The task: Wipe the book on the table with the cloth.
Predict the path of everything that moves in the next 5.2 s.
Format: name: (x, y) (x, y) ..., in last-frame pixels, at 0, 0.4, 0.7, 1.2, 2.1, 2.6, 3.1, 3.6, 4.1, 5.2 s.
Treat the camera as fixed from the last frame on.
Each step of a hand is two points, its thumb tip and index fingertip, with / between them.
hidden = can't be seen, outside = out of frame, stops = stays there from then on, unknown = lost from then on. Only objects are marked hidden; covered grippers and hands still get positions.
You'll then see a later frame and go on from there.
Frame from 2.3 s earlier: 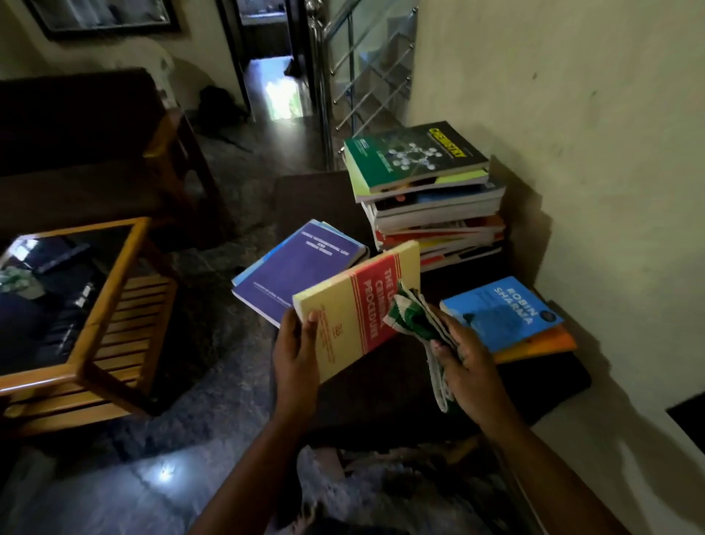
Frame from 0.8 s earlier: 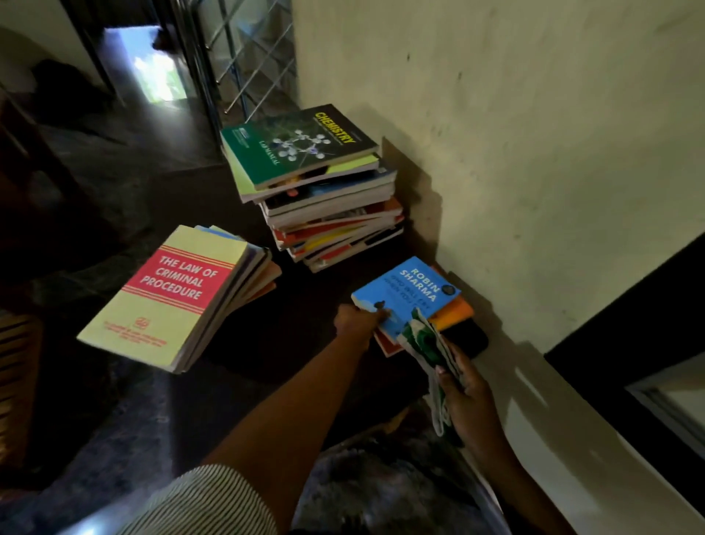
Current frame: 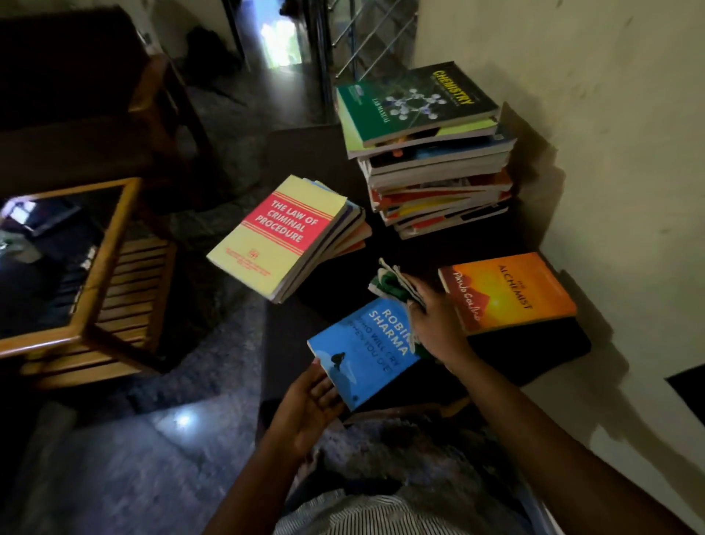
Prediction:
green and white cloth: (397, 289) (325, 345) (383, 328) (442, 327) (390, 369) (418, 299) (330, 239) (370, 278) (522, 323) (526, 305)
blue Robin Sharma book: (369, 350) (377, 344) (363, 352) (366, 334) (367, 336) (364, 291) (263, 224) (275, 226) stops
orange Alchemist book: (508, 291) (508, 291) (508, 291) (508, 291) (508, 291) (508, 291) (508, 291) (508, 291) (508, 285) (483, 293)
left hand: (321, 363)/(341, 368) (278, 369)/(333, 373) (329, 352)/(349, 361) (359, 385)/(370, 356) (349, 382)/(337, 346) (351, 309)/(357, 288) (237, 233)/(240, 231) (294, 306)/(308, 297) (464, 290)/(455, 299) (438, 306)/(431, 299)
right hand: (409, 301)/(403, 271) (343, 387)/(318, 354) (392, 339)/(384, 311) (446, 327)/(450, 301) (406, 381)/(392, 355) (421, 307)/(420, 277) (336, 250)/(329, 213) (384, 292)/(377, 263) (524, 340)/(532, 309) (527, 314)/(534, 284)

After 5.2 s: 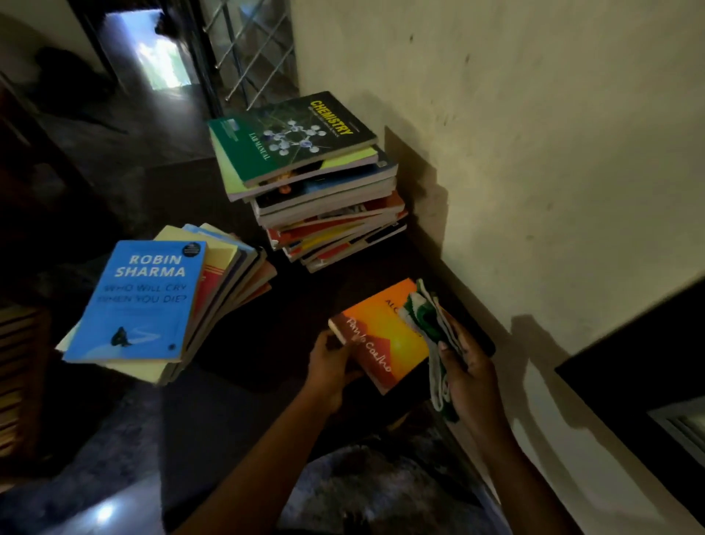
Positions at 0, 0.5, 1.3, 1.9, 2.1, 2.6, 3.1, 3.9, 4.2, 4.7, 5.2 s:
green and white cloth: (432, 331) (373, 303) (407, 321) (328, 301) (311, 322) (338, 400) (347, 359) (139, 305) (74, 343) outside (33, 468)
orange Alchemist book: (388, 333) (358, 361) (359, 288) (309, 359) (314, 357) (314, 353) (300, 340) (126, 284) (126, 277) stops
left hand: (354, 342)/(347, 335) (319, 377)/(321, 365) (329, 326)/(338, 296) (330, 428)/(340, 388) (325, 428)/(332, 393) (326, 433)/(317, 376) (302, 371)/(301, 343) (57, 336)/(69, 330) outside outside outside
right hand: (434, 339)/(436, 308) (383, 341)/(370, 308) (415, 339)/(421, 303) (350, 318)/(335, 289) (337, 344)/(309, 323) (363, 409)/(344, 383) (366, 374)/(348, 344) (184, 318)/(134, 287) (115, 352)/(49, 328) outside (43, 465)/(41, 453)

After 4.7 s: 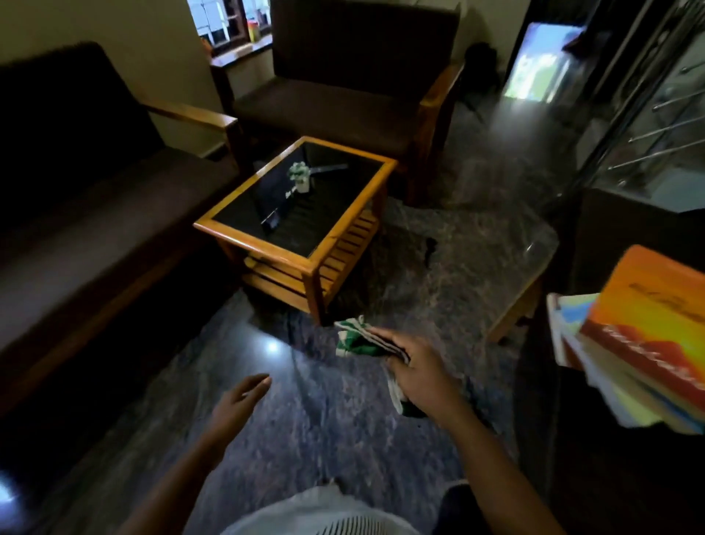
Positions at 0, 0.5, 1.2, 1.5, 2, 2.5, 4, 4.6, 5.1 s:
green and white cloth: (370, 346) (391, 350) (491, 208) (589, 172) outside outside (656, 210) (632, 217) (660, 177)
dark green Chemistry book: outside outside outside outside outside outside (646, 237) (644, 244) (673, 212)
left hand: (267, 381)/(272, 378) (295, 300)/(298, 302) (464, 190)/(469, 193) (595, 165)/(600, 171) outside outside (672, 207)/(656, 211) (645, 213)/(648, 217) (677, 183)/(689, 183)
right hand: (382, 358)/(364, 327) (400, 355)/(397, 344) (494, 214)/(499, 203) (583, 180)/(606, 167) outside outside (648, 210)/(674, 213) (599, 213)/(634, 215) (635, 177)/(665, 174)

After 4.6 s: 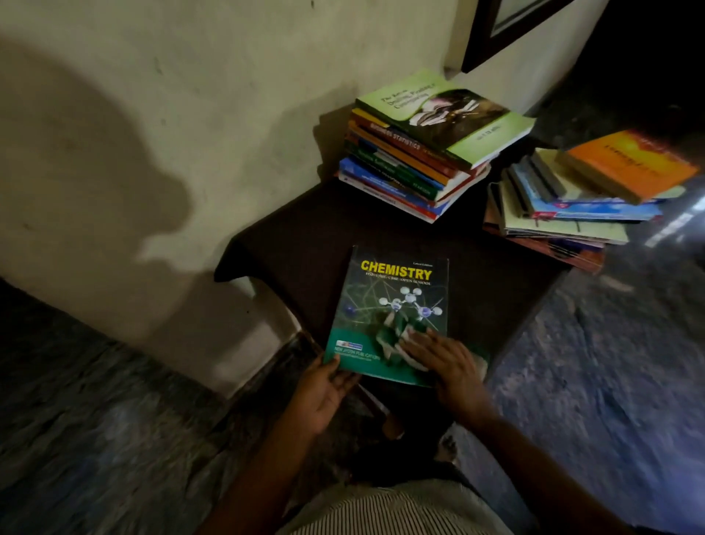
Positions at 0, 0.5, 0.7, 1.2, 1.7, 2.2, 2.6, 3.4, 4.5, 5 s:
green and white cloth: (401, 340) (437, 309) (487, 269) (506, 336) (463, 257) (406, 264) (393, 295) (412, 325) (388, 259) (443, 243)
dark green Chemistry book: (391, 315) (410, 290) (439, 270) (426, 307) (419, 309) (419, 309) (419, 309) (423, 303) (293, 223) (293, 223)
left hand: (340, 361)/(344, 352) (372, 317)/(372, 303) (412, 288)/(413, 266) (395, 386)/(438, 346) (361, 304)/(353, 284) (352, 281)/(356, 273) (372, 284)/(367, 268) (387, 290)/(386, 273) (334, 221)/(333, 204) (448, 117)/(425, 145)
right hand: (429, 371)/(401, 338) (463, 330)/(449, 296) (504, 297)/(501, 255) (517, 363)/(515, 327) (481, 280)/(474, 242) (403, 305)/(397, 281) (412, 317)/(406, 291) (419, 352)/(418, 321) (409, 282)/(396, 250) (455, 271)/(450, 236)

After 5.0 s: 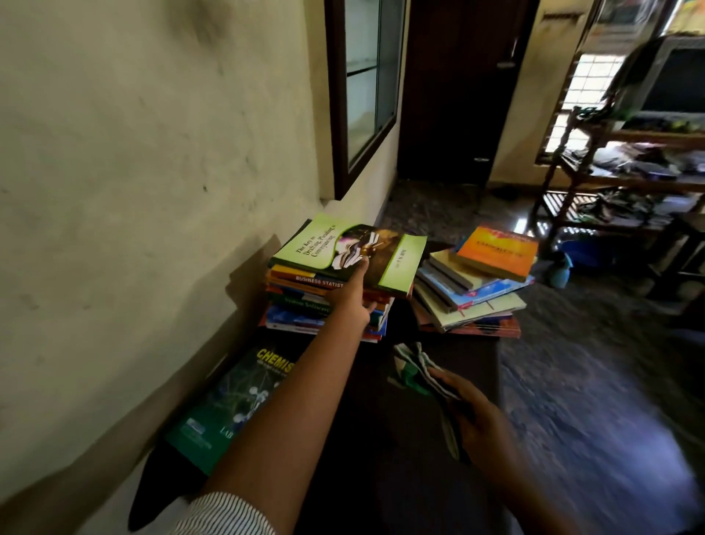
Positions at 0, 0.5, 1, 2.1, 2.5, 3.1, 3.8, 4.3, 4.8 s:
green and white cloth: (421, 377) (411, 362) (406, 396) (345, 524) (399, 392) (426, 474) (479, 395) (486, 470) (425, 359)
light green Drafting and Pleading book: (350, 252) (347, 293) (393, 451) (389, 446) (388, 456) (392, 444) (436, 380) (417, 440) (419, 446)
left hand: (370, 258)/(352, 280) (338, 322)/(333, 317) (357, 462)/(359, 449) (314, 496)/(328, 501) (324, 516)/(326, 501) (348, 468)/(337, 447) (393, 433)/(400, 398) outside/(444, 506) (362, 498)/(325, 436)
right hand: (442, 400)/(427, 371) (448, 388)/(423, 348) (437, 421)/(419, 392) (376, 515)/(351, 491) (418, 433)/(404, 396) (452, 506)/(432, 458) (504, 439)/(494, 392) (500, 493)/(484, 453) (438, 392)/(424, 351)

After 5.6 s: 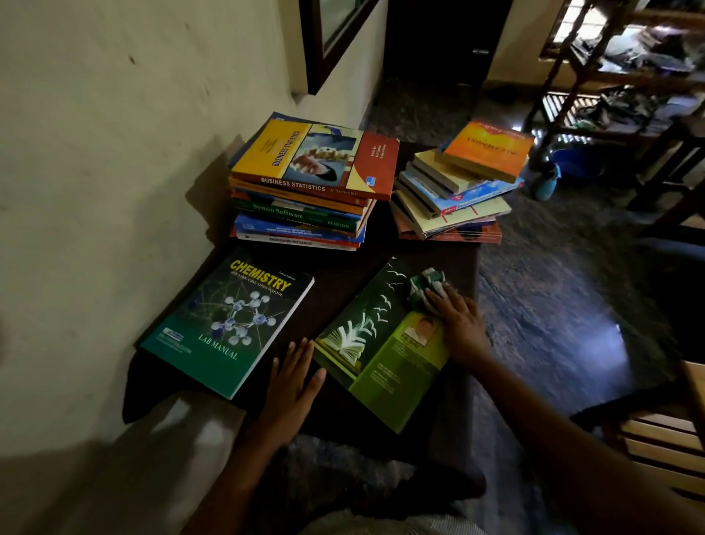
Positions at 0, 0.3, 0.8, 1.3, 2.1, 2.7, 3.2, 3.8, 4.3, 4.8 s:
green and white cloth: (427, 289) (377, 361) (448, 390) (424, 323) (245, 320) (335, 252) (394, 212) (333, 259) (373, 282) (307, 405)
light green Drafting and Pleading book: (388, 344) (388, 344) (391, 341) (385, 318) (240, 323) (231, 318) stops
yellow and red Business Statistics book: (315, 157) (315, 157) (315, 157) (315, 157) (315, 157) (315, 157) (314, 160) (374, 328) (377, 364) (380, 359)
left hand: (320, 375)/(308, 336) (336, 381)/(312, 341) (409, 437)/(392, 383) (364, 351)/(370, 332) (156, 332)/(165, 330) (271, 234)/(281, 240) (349, 185)/(346, 192) (332, 345)/(341, 331) (299, 364)/(320, 370) (287, 358)/(318, 372)
right hand: (443, 312)/(433, 282) (395, 408)/(375, 373) (470, 418)/(447, 374) (452, 357)/(422, 305) (284, 326)/(244, 310) (375, 280)/(338, 235) (416, 237)/(395, 198) (385, 286)/(340, 250) (389, 304)/(378, 269) (328, 421)/(307, 390)

